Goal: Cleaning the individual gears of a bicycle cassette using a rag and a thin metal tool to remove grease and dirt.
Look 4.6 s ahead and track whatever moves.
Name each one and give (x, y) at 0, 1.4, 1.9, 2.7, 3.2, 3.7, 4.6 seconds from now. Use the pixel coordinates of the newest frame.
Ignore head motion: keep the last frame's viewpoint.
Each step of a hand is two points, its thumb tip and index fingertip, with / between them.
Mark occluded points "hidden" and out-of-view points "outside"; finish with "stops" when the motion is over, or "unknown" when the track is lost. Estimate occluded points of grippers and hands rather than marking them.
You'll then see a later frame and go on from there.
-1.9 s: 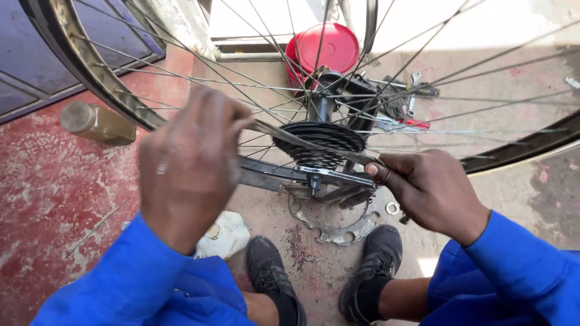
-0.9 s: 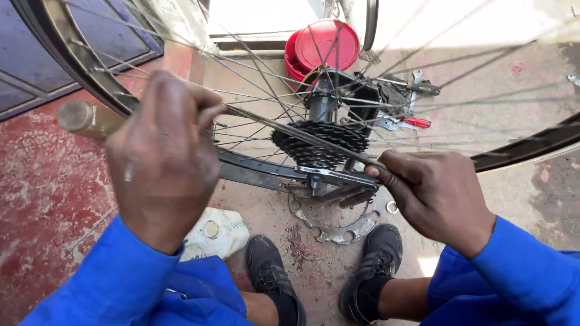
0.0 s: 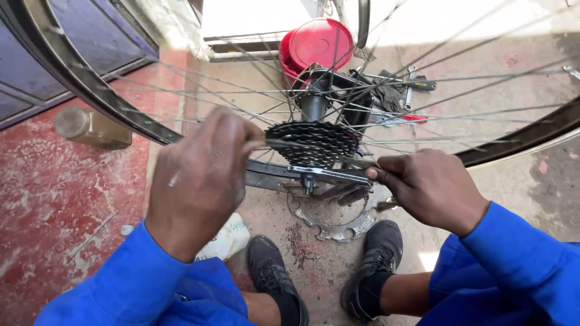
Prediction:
dirty twisted rag strip: (315, 151) (319, 150) (303, 148) (304, 155) (304, 155) (309, 153) (292, 144)
left hand: (255, 136)/(248, 134) (255, 131)/(244, 135) (232, 129)/(220, 131) (228, 143)/(227, 139) (232, 146)/(228, 143) (236, 142)/(235, 141) (197, 118)/(196, 120)
right hand: (373, 172)/(383, 177) (377, 168)/(392, 189) (368, 166)/(377, 177) (365, 169)/(376, 183) (363, 169)/(386, 186) (368, 168)/(387, 189) (367, 171)/(382, 181)

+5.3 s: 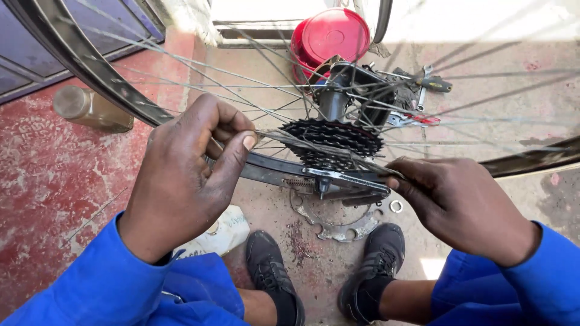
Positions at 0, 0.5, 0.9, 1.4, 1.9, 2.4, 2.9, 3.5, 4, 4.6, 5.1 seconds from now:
dirty twisted rag strip: (324, 149) (336, 150) (322, 153) (330, 153) (325, 154) (330, 150) (331, 151) (330, 152) (333, 166) (320, 159) (322, 154)
left hand: (246, 144)/(243, 137) (294, 175)/(287, 154) (247, 135)/(237, 134) (268, 140)/(254, 141) (255, 135)/(244, 143) (266, 149)/(255, 144) (265, 166)/(259, 167) (269, 173)/(265, 167) (260, 180)/(252, 179) (241, 175)/(228, 175) (245, 169)/(233, 174)
right hand: (393, 184)/(395, 182) (394, 183)/(385, 182) (398, 179)/(396, 183) (397, 179)/(401, 179) (394, 179)/(398, 177) (396, 182)/(394, 177) (399, 185)/(399, 181) (395, 181)/(391, 175) (406, 190)/(397, 182) (392, 181)/(391, 188) (389, 178)/(400, 192)

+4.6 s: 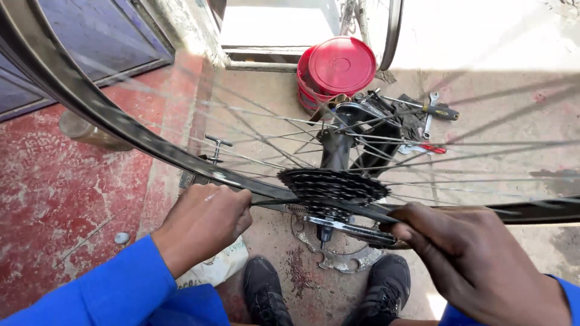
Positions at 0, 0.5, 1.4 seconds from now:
left hand: (243, 213)/(230, 212) (247, 208)/(235, 213) (231, 181)/(218, 192)
right hand: (402, 234)/(401, 240) (400, 229)/(411, 243) (407, 231)/(406, 225)

